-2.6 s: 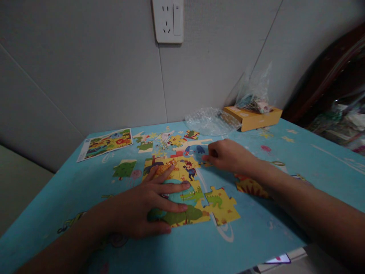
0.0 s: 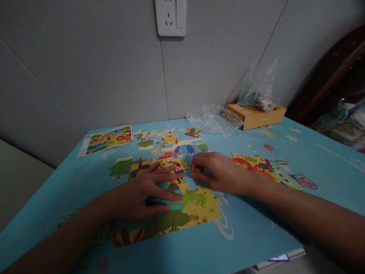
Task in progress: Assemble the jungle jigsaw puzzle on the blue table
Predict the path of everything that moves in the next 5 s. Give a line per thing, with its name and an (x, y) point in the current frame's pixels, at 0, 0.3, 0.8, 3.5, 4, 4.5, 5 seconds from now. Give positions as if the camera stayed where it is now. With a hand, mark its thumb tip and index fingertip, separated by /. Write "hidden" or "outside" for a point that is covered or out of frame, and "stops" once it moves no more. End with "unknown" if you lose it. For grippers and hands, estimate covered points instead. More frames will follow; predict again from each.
bright green tree puzzle piece: (121, 167) (121, 167) (121, 167) (114, 167) (165, 183) (173, 168) (197, 144)
left hand: (167, 210)/(182, 199) (167, 198)/(178, 181) (166, 200)/(178, 183) (121, 141)/(110, 151) (166, 166)/(168, 164) (166, 177)/(170, 155) (165, 176)/(171, 160)
right hand: (194, 175)/(195, 174) (196, 160)/(194, 151) (193, 163)/(191, 145) (195, 152)/(194, 143) (174, 185)/(177, 184) (180, 170)/(190, 175) (204, 143)/(199, 136)

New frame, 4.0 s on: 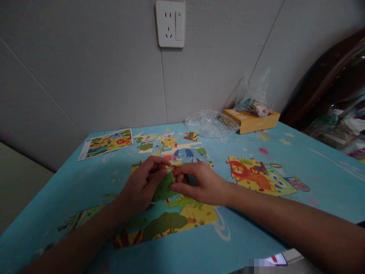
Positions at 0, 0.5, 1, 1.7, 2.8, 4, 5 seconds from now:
bright green tree puzzle piece: (164, 185) (172, 170) (195, 148) (209, 147) stops
left hand: (165, 169)/(167, 167) (166, 179)/(169, 158) (164, 179)/(170, 163) (169, 192)/(177, 173) (170, 191)/(178, 172) (146, 155)/(141, 144) (145, 154)/(137, 150)
right hand: (172, 187)/(176, 187) (179, 173)/(189, 177) (202, 147)/(198, 140) (216, 145)/(212, 141) (210, 145)/(212, 141) (211, 147)/(207, 144) (209, 147)/(207, 145)

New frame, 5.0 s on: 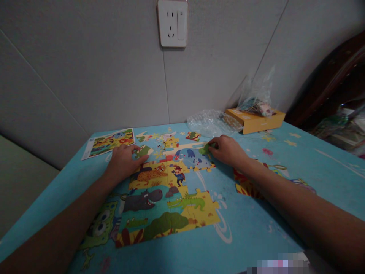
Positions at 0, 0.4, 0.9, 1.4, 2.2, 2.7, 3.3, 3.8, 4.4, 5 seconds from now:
olive tree and cream sky puzzle piece: (143, 152) (141, 152) (177, 168) (183, 167) (191, 181) (180, 178) (171, 168) (175, 172) (175, 172) (140, 148)
left hand: (147, 154)/(139, 150) (145, 152)/(138, 148) (167, 172)/(172, 167) (171, 178)/(173, 178) (170, 198)/(179, 190) (174, 190)/(181, 183) (165, 174)/(171, 166) (168, 184)/(176, 167) (169, 184)/(176, 167) (140, 150)/(136, 144)
right hand: (211, 147)/(209, 145) (208, 148)/(207, 146) (177, 174)/(187, 179) (184, 158)/(185, 168) (187, 170)/(185, 172) (184, 168)/(177, 168) (185, 170)/(180, 167) (185, 172)/(184, 172) (185, 172)/(182, 172) (233, 164)/(229, 153)

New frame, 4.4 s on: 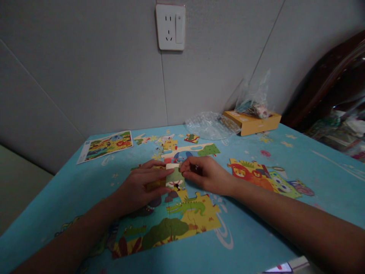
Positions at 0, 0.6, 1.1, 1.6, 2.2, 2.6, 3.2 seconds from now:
olive tree and cream sky puzzle piece: (174, 176) (138, 151) stops
left hand: (168, 188)/(175, 170) (138, 153)/(134, 147) (137, 157)/(135, 153) (140, 159)/(140, 156) (141, 160)/(141, 156) stops
right hand: (184, 176)/(182, 176) (233, 166)/(228, 156) (240, 181)/(231, 160) (238, 180)/(230, 160) (239, 178)/(231, 161) (232, 149)/(234, 149) (246, 166)/(244, 163)

